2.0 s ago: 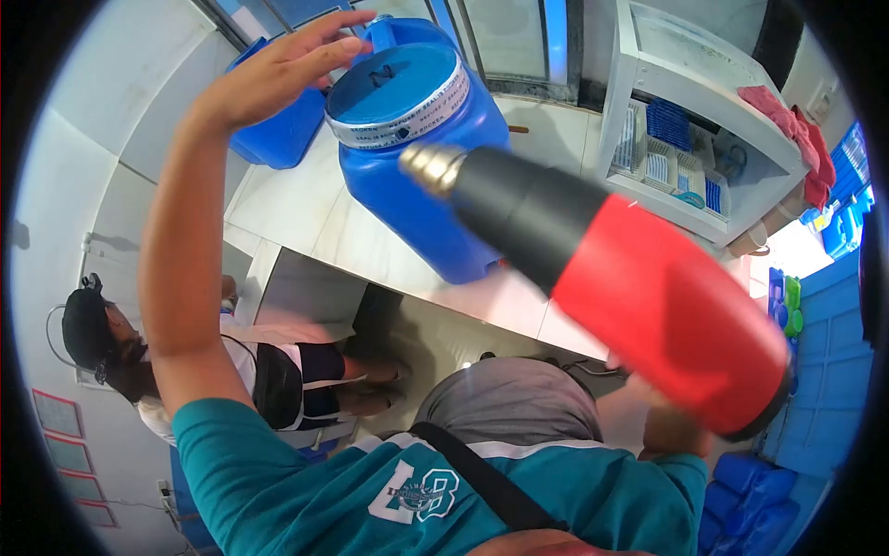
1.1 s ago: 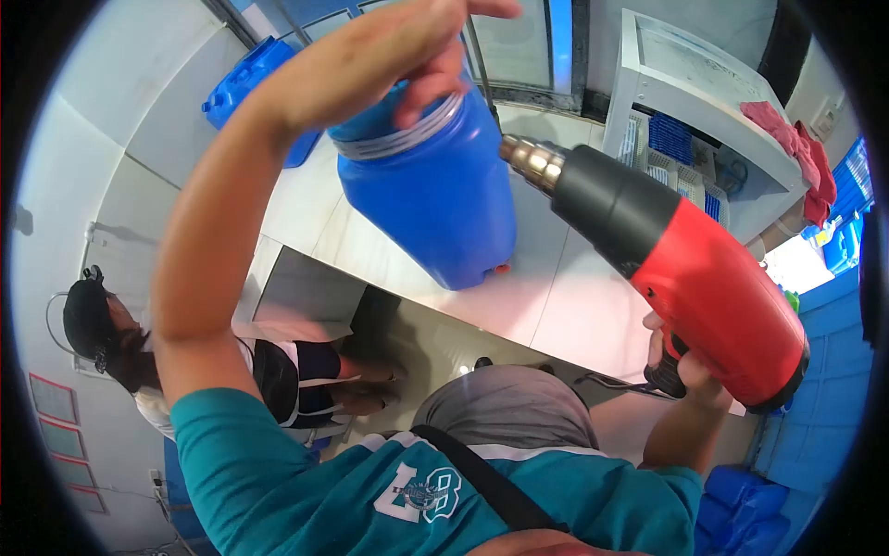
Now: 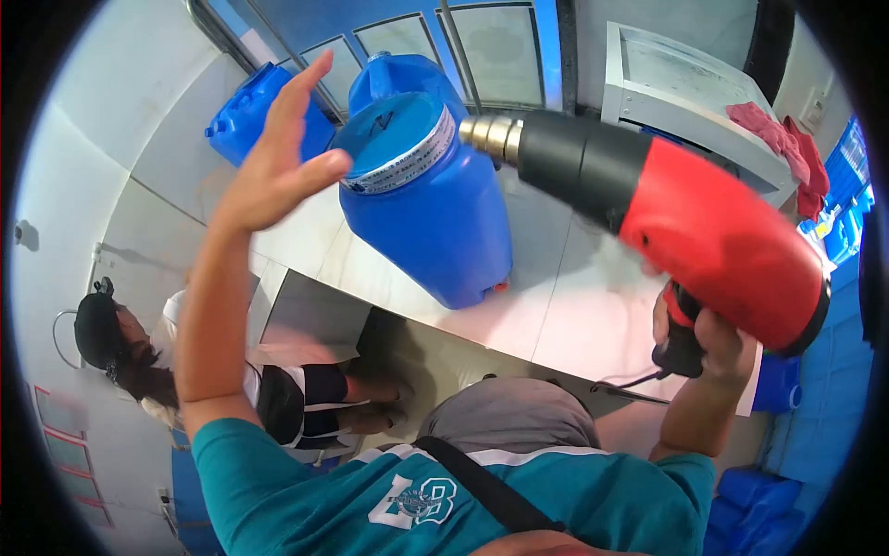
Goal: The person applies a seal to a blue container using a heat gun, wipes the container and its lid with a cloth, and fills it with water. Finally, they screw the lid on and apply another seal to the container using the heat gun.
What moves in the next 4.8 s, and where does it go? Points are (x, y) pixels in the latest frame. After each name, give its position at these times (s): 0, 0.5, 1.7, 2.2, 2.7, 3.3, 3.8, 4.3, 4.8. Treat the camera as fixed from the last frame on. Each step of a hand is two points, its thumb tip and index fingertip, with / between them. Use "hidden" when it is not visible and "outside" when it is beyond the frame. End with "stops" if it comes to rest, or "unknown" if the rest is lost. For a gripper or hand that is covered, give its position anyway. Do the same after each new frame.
red and black heat gun: (681, 215) (696, 47) (684, 61) stops
blue container with marked teal lid: (424, 195) (424, 195) (425, 183) (432, 192) (434, 294) (513, 433) (578, 438) (701, 451) (717, 450)
left hand: (356, 170)/(337, 64) (416, 141)/(368, 59) (393, 202)/(390, 70) (381, 97)/(402, 55) (347, 142)/(341, 147) (505, 454)/(500, 441) (590, 460)/(586, 450) (715, 477)/(720, 467) (653, 436)/(648, 431)
right hand: (710, 314)/(677, 244) (693, 68)/(705, 75) (419, 96)/(410, 104) (498, 214)/(512, 198) (535, 349)/(535, 321) (601, 467)/(608, 459) outside outside outside

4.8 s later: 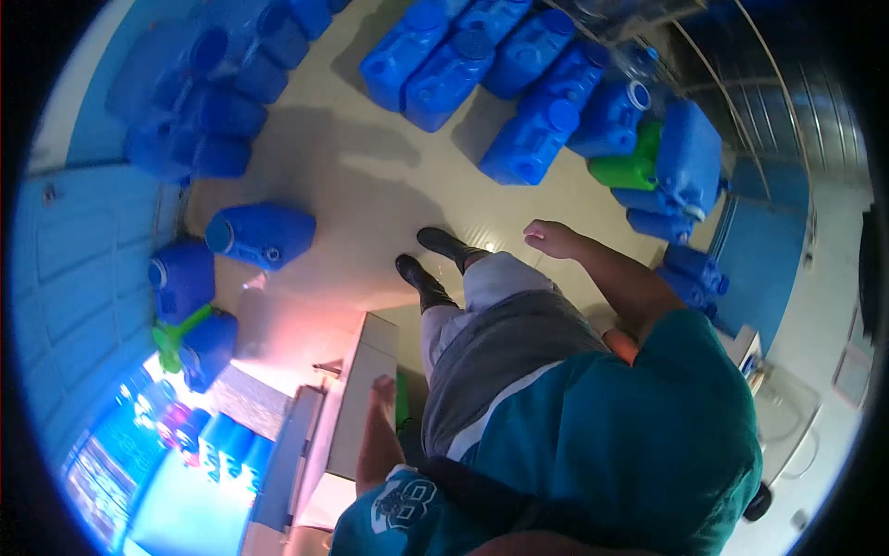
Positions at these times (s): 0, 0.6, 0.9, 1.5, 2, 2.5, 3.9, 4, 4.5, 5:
blue container with blue lid: (529, 140) (529, 140) (529, 140) (529, 134) (580, 109) (621, 104) (438, 152) (417, 244) outside outside
left hand: (396, 376)/(400, 376) (345, 205)/(339, 197) (506, 116)/(502, 106) (404, 124)/(407, 115) (396, 96)/(392, 91) (394, 98)/(396, 91) (389, 286)/(354, 290) (404, 382)/(374, 389) (579, 542)/(573, 548) (590, 540)/(586, 541)
right hand: (525, 241)/(527, 235) (557, 281)/(560, 282) (551, 219)/(552, 222) (536, 123)/(544, 135) (633, 101)/(621, 116) (683, 102)/(672, 113) (519, 62)/(496, 43) (480, 104)/(449, 89) outside outside

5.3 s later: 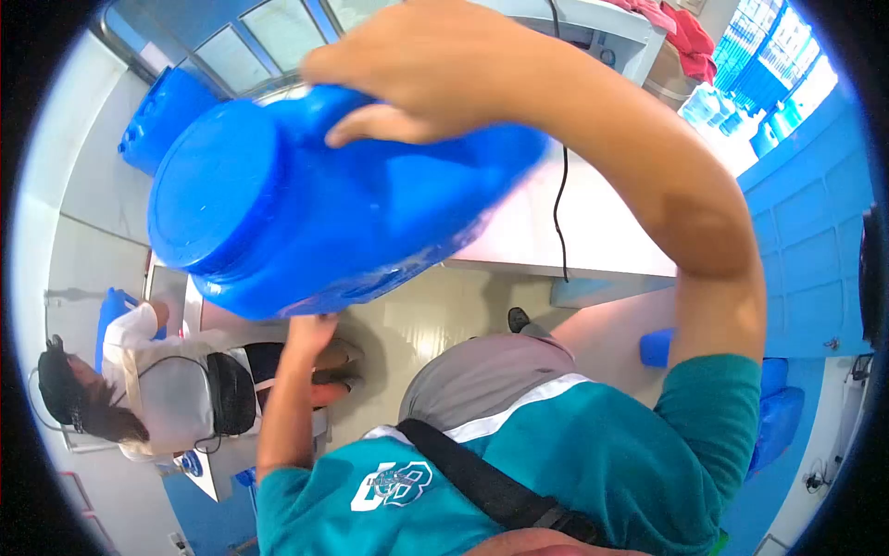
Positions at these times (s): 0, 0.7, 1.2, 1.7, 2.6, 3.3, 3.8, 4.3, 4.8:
red and black heat gun: outside outside outside hidden hidden hidden outside (584, 109) (490, 186)
blue container with blue lid: (340, 202) (326, 127) stops
small printed plastic seal: hidden hidden hidden (554, 110) (531, 108) (439, 169) (399, 199) stops
left hand: (336, 298)/(332, 282) (410, 214)/(396, 219) (442, 213)/(427, 208) (533, 152)/(531, 136) (498, 146)/(495, 133) unknown
right hand: (348, 136)/(342, 90) (576, 75)/(575, 77) (526, 80)/(529, 75) (554, 146)/(541, 135) (525, 136)/(517, 140) unknown

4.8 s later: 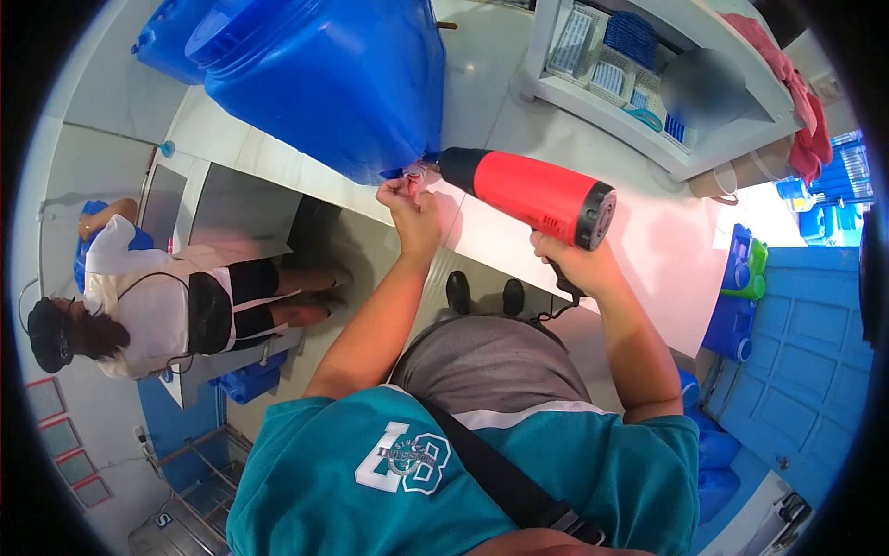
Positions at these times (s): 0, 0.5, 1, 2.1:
red and black heat gun: (528, 195) (533, 202) (750, 115) outside
blue container with blue lid: (333, 83) (333, 83) (333, 83) (330, 66)
left hand: (423, 191)/(400, 179) (420, 195)/(400, 179) (227, 137)/(224, 138) outside
right hand: (532, 242)/(538, 224) (543, 246)/(542, 235) (765, 189)/(716, 132) (652, 91)/(651, 86)

